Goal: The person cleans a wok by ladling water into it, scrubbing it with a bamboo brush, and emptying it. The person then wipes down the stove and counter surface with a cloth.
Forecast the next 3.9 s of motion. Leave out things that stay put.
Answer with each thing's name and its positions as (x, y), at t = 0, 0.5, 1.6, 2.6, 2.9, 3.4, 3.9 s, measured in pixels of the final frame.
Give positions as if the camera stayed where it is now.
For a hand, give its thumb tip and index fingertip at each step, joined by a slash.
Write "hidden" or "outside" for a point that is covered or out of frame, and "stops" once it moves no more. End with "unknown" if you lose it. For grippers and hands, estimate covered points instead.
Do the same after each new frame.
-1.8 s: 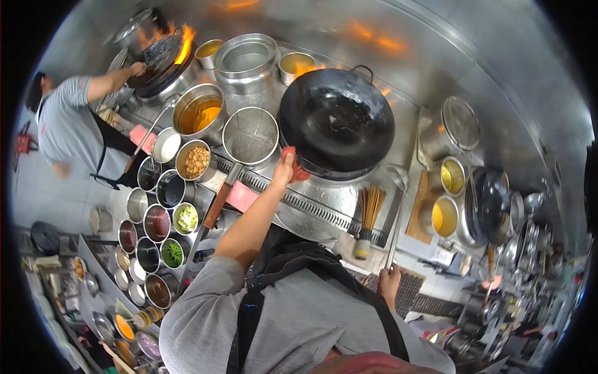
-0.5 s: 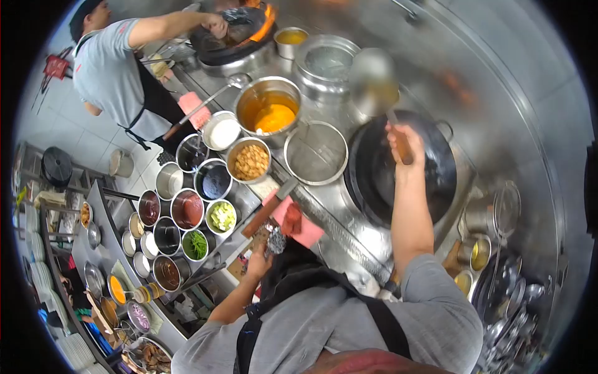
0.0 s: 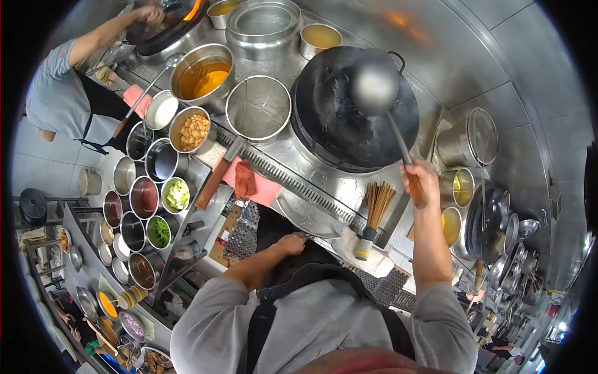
long steel ladle with wooden handle: (394, 131) (383, 145) (377, 152) outside outside outside (277, 19)
left hand: (302, 246)/(305, 238) (324, 256)/(330, 245) (210, 231)/(207, 220) (169, 224)/(171, 235) (182, 251)/(186, 260) (187, 244)/(192, 251) (184, 259)/(189, 264)
right hand: (410, 166)/(405, 161) (396, 217)/(401, 199) (376, 215)/(380, 210) outside outside (302, 45)/(308, 29) (273, 40)/(275, 43)

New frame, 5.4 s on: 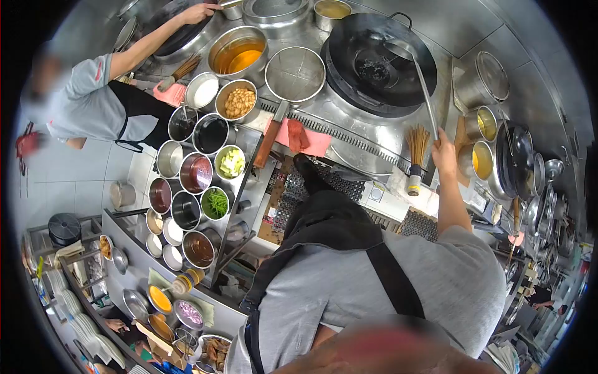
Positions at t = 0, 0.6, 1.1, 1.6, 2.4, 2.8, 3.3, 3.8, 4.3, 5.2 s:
black wok: (382, 60) (382, 60) (382, 60) (382, 60) (362, 59) (378, 56) stops
long steel ladle with wooden handle: (423, 89) (453, 116) (444, 152) (444, 159) (444, 159) (444, 159) (444, 159) (436, 155) (456, 119) (276, 10)
bamboo wok brush: (416, 159) (416, 159) (416, 159) (414, 157) (380, 120) (369, 112) (428, 128) (412, 151) stops
red cloth: (297, 136) (297, 136) (304, 129) (350, 100) (321, 68) (343, 59) (334, 70) (356, 96) (296, 123) (296, 132)
left hand: (267, 249)/(270, 249) (281, 198)/(275, 194) (308, 132)/(297, 124) (352, 91)/(354, 94) (323, 72)/(322, 63) (345, 63)/(338, 50) (338, 75)/(333, 59) (359, 91)/(349, 90) (306, 124)/(289, 115) (282, 143)/(272, 130)
right hand: (437, 142)/(440, 126) (440, 159)/(448, 148) (436, 202)/(443, 188) (412, 181)/(424, 167) (411, 163)/(417, 143) (402, 149)/(403, 133) (439, 158)/(442, 147) (430, 197)/(437, 190) (445, 164)/(448, 163) (286, 4)/(287, 5)

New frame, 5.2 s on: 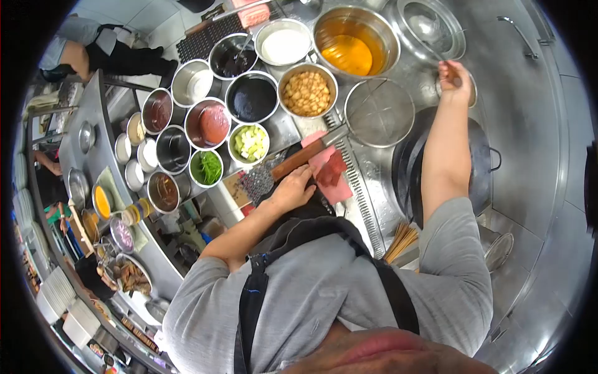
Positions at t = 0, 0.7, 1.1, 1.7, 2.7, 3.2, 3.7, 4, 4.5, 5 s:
long steel ladle with wooden handle: (435, 50) (490, 200) (475, 213) (446, 54) (477, 234) (412, 271) (412, 264) stops
left hand: (313, 188)/(316, 166) (249, 216)/(246, 213) (268, 197)/(268, 191) (242, 193)/(243, 189) (316, 223)/(315, 221) (415, 238)/(415, 231) (385, 220)/(392, 208) (304, 142)/(296, 114) (298, 140)/(293, 111) (356, 207)/(368, 197)
right hand: (452, 61)/(451, 63) (485, 254)/(478, 233) (455, 255)/(457, 247) (450, 70)/(450, 72) (448, 274)/(455, 265) (381, 292)/(397, 288) (397, 283)/(402, 279) (406, 271)/(410, 267) (412, 251)/(417, 246) (380, 296)/(386, 293)

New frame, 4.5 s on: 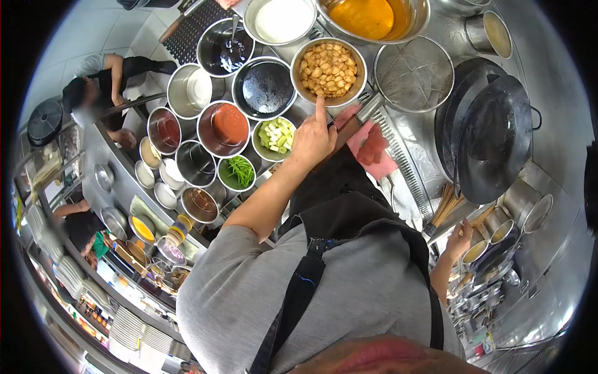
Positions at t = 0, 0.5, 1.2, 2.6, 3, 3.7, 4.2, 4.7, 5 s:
left hand: (331, 129)/(317, 97) (406, 201)/(418, 188) (382, 306)/(386, 301) (369, 232)/(372, 220) (331, 273)/(326, 269) (302, 292)/(296, 285) (295, 297)/(289, 292) (278, 296)/(274, 291) (246, 316)/(246, 308)
right hand: (460, 225)/(465, 219) (430, 267)/(436, 263) (345, 287)/(345, 284) (421, 242)/(421, 240) (389, 257)/(390, 254) (376, 259)/(378, 256) outside (342, 344)/(343, 342) (374, 264)/(378, 260)

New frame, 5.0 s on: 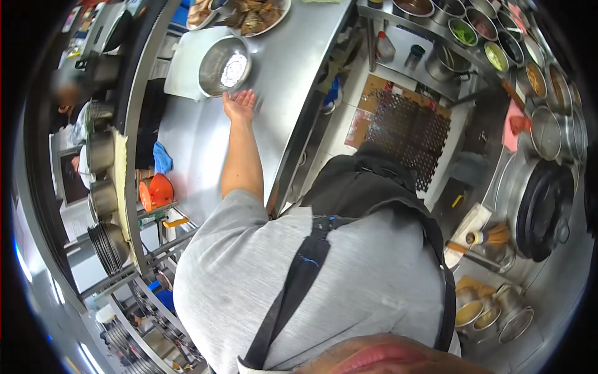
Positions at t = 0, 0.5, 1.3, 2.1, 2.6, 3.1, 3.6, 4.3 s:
steel mixing bowl with white residue: (224, 66) (220, 80) (194, 136) stops
left hand: (227, 92)/(238, 92) (221, 105)/(223, 103) (272, 117)/(267, 113) (310, 109)/(293, 89) (313, 113)/(295, 88) (323, 103)/(318, 89) (313, 166)/(311, 163) (343, 68)/(336, 57)
right hand: (420, 220)/(421, 223) (455, 180)/(454, 183) (447, 177)/(447, 179) (440, 193)/(440, 196) (437, 183)/(438, 185) (436, 191)/(436, 193) (440, 185)/(441, 187) (438, 180)/(436, 182)

